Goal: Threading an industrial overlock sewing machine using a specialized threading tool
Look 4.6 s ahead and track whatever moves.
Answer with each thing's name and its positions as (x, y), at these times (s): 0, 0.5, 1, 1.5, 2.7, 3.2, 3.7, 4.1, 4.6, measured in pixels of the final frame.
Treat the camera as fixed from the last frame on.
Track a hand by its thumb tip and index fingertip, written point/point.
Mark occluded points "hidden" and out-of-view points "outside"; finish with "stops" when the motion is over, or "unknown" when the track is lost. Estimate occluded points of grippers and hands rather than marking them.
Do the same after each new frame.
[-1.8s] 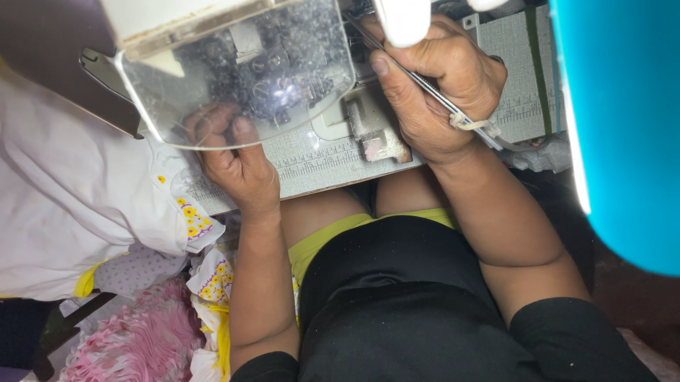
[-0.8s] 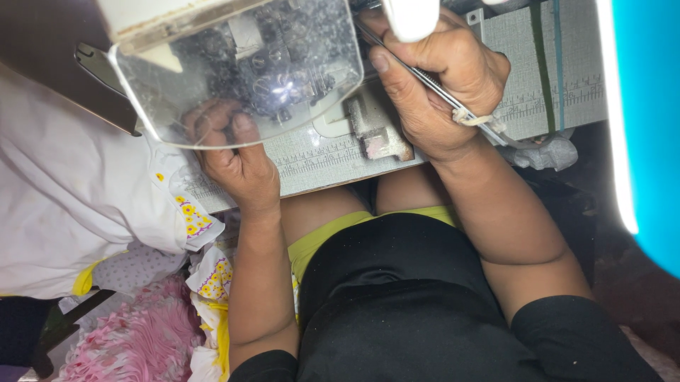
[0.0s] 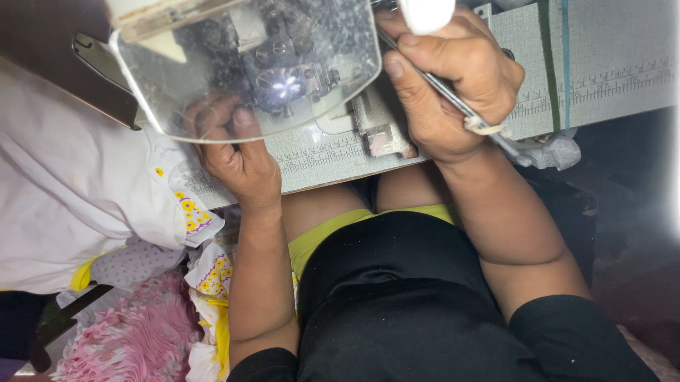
metal threading tweezers: (448, 93) (446, 89) (474, 81) (553, 145) hidden hidden hidden outside (665, 29)
white sewing thread: hidden hidden hidden hidden (352, 127) (350, 116) (353, 115) (360, 106) (355, 81)
left hand: (237, 111)/(240, 105) (239, 109)/(240, 103) (235, 115)/(237, 108) (403, 168)/(402, 117) (387, 183)/(396, 182) (377, 171)/(386, 164) (368, 166)/(375, 157) (373, 148)/(382, 139) (356, 129)/(368, 100)
right hand: (387, 56)/(408, 47) (376, 51)/(394, 45) (415, 53)/(434, 40) (501, 121)/(518, 112) unknown

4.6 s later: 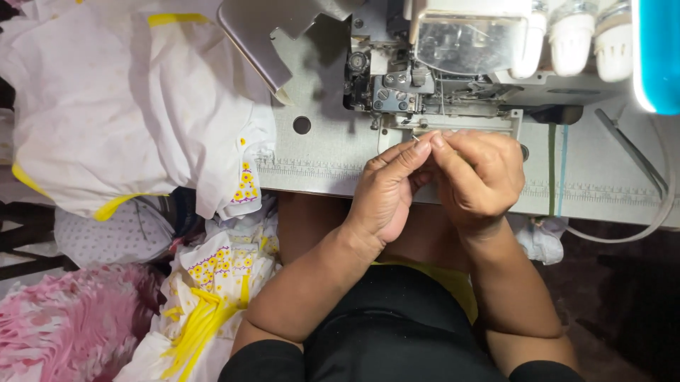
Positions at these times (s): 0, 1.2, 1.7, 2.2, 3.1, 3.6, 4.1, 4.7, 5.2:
metal threading tweezers: (634, 152) (634, 152) (634, 152) (625, 169) (606, 204) (523, 195) (515, 200) (529, 161) (541, 137)
white sewing thread: (442, 111) (445, 129) (445, 147) (440, 142) (453, 135) (451, 135) (447, 144) (448, 122) hidden
left hand: (427, 144)/(438, 132) (439, 141)/(436, 153) (427, 145)/(439, 132) (433, 139)/(438, 139) (443, 133)/(450, 137) (439, 131)/(446, 136) (437, 133)/(447, 137) (408, 138)/(418, 118) (355, 136)/(357, 132)
right hand: (431, 135)/(431, 143) (444, 149)/(448, 156) (453, 149)/(454, 154) (657, 157)/(666, 137) (647, 214)/(597, 192) (490, 175)/(514, 168) (469, 175)/(489, 174) (481, 147)/(505, 142) (492, 105)/(517, 114)

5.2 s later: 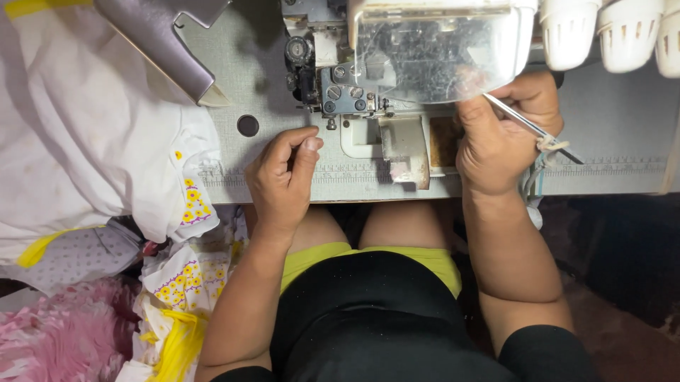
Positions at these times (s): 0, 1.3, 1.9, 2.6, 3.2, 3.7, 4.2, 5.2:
metal threading tweezers: (523, 121) (510, 117) (510, 118) (509, 118) (507, 117) (501, 118) (502, 119) (491, 123)
right hand: (466, 90)/(495, 98) (449, 79)/(469, 64) (446, 76)/(466, 64) (448, 76)/(462, 67) (443, 76)/(459, 66) (443, 84)/(464, 67) (434, 79)/(453, 68) (434, 88)/(462, 68)

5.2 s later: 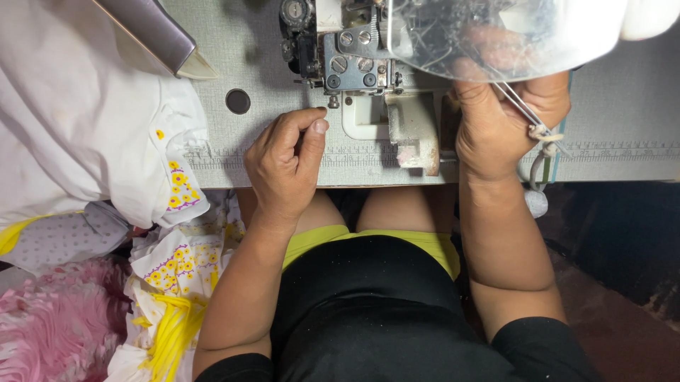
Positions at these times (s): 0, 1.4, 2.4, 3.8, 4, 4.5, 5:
metal threading tweezers: (518, 104) (544, 104) hidden (515, 170) (523, 168) (544, 138) (507, 114)
blue J&M work lamp: hidden hidden (584, 22) (584, 22) (584, 22) (584, 22) (663, 5)
left hand: (317, 124)/(321, 118) (352, 145)/(351, 132) (442, 117)/(443, 122) (426, 75)/(430, 69) (422, 76)/(424, 71) (461, 167)/(459, 109) outside
right hand: (455, 61)/(490, 37) (500, 89)/(525, 86) outside (468, 141)/(494, 142) (474, 135)/(499, 138) (490, 92)/(496, 101) (465, 54)/(482, 67)

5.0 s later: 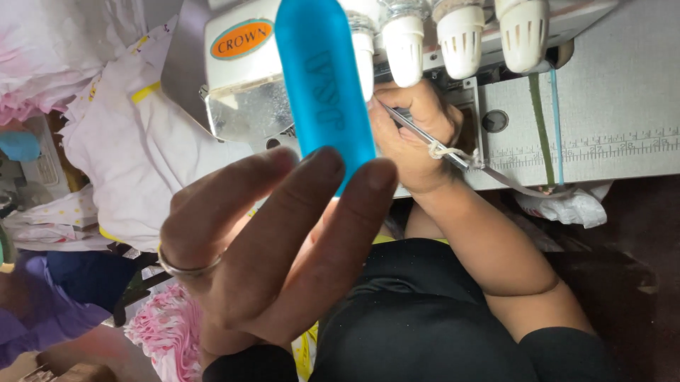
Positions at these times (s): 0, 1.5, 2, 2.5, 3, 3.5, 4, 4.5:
metal threading tweezers: (419, 131) (442, 129) (417, 132) (413, 134) (414, 134) (410, 135) stops
blue J&M work lamp: (324, 87) (305, 121) stops
left hand: (358, 160)/(386, 175) (296, 201)/(296, 194) (300, 172)/(303, 169) (294, 175)/(297, 180) (301, 175)/(297, 184) (300, 177)/(292, 184) stops
right hand: (372, 94)/(381, 102) (411, 95)/(424, 100) (376, 103)/(388, 103) (375, 101)/(386, 100) (376, 101)/(387, 102) (371, 103)/(384, 101) (372, 103)/(385, 102) (363, 106)/(376, 97)

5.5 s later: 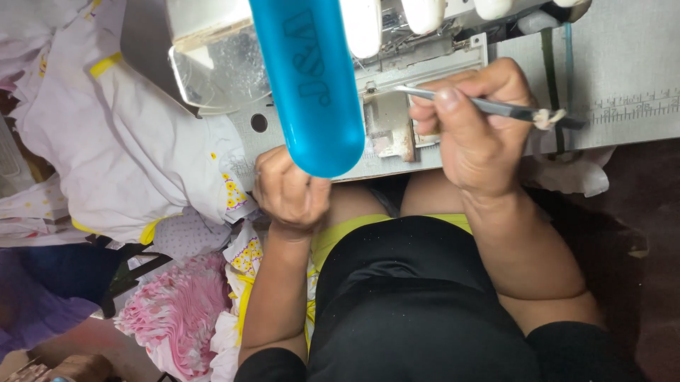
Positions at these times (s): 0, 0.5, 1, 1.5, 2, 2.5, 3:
metal threading tweezers: (491, 106) (602, 134) (538, 135) outside (629, 47) stops
white sewing thread: hidden (370, 116) (443, 115) (487, 211) (407, 135) (496, 174) (399, 123)
left hand: (315, 159)/(310, 163) (393, 172)/(420, 159) (479, 231)/(492, 223) (475, 215)/(458, 209) (492, 232)/(495, 237) (434, 162)/(464, 129) (450, 200)/(444, 192)
right hand: (442, 92)/(456, 94) (553, 117)/(564, 108) (476, 153)/(478, 144) (645, 40)/(664, 10) (410, 150)/(405, 149) outside/(646, 228) (452, 185)/(469, 152)

